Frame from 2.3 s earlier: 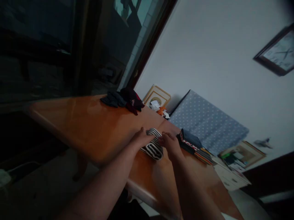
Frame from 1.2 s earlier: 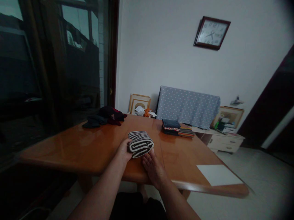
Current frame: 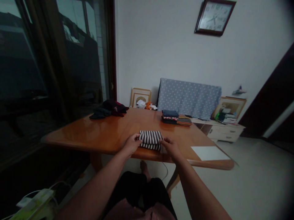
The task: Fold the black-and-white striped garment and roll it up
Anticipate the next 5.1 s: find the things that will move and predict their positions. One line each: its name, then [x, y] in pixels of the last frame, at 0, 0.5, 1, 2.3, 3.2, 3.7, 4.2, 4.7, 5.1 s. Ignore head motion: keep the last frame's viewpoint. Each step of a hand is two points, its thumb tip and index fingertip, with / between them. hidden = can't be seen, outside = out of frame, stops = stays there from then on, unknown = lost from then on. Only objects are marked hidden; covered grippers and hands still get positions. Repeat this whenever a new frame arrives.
black-and-white striped garment: [150, 140] [151, 140] [154, 140] [151, 139] [149, 139] [149, 140] [150, 139] [153, 139] [148, 152]
left hand: [142, 141]/[143, 137] [141, 142]/[144, 135] [152, 138]/[154, 133] [152, 144]/[158, 138] [147, 147]/[152, 137] [145, 152]/[150, 140] [145, 148]/[150, 138] [147, 142]/[151, 136] [133, 127]/[144, 136]
right hand: [161, 140]/[160, 141] [159, 146]/[160, 148] [165, 144]/[165, 141] unknown

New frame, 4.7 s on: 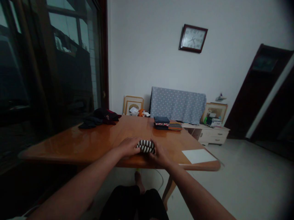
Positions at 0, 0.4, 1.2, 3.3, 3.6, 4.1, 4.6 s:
black-and-white striped garment: [145, 146] [140, 159] [135, 175] [139, 182] [141, 180] [137, 192] [130, 187]
left hand: [139, 149]/[143, 143] [124, 135]/[136, 143] [129, 168]/[127, 152] [133, 174]/[134, 167] [133, 177]/[134, 168] [138, 200]/[146, 171] [122, 187]/[131, 161]
right hand: [151, 154]/[151, 140] [154, 152]/[152, 144] [149, 178]/[150, 154] [153, 174]/[152, 157] [147, 176]/[156, 153] [143, 197]/[148, 159] [156, 185]/[153, 176]

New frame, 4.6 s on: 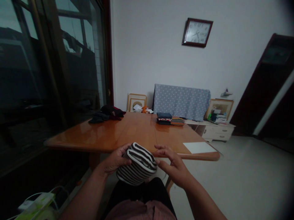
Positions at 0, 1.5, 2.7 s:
left hand: [131, 163]/[137, 146] [133, 158]/[137, 146] [140, 165]/[142, 152]
right hand: [158, 162]/[156, 157] [157, 165]/[154, 160] [151, 162]/[149, 155]

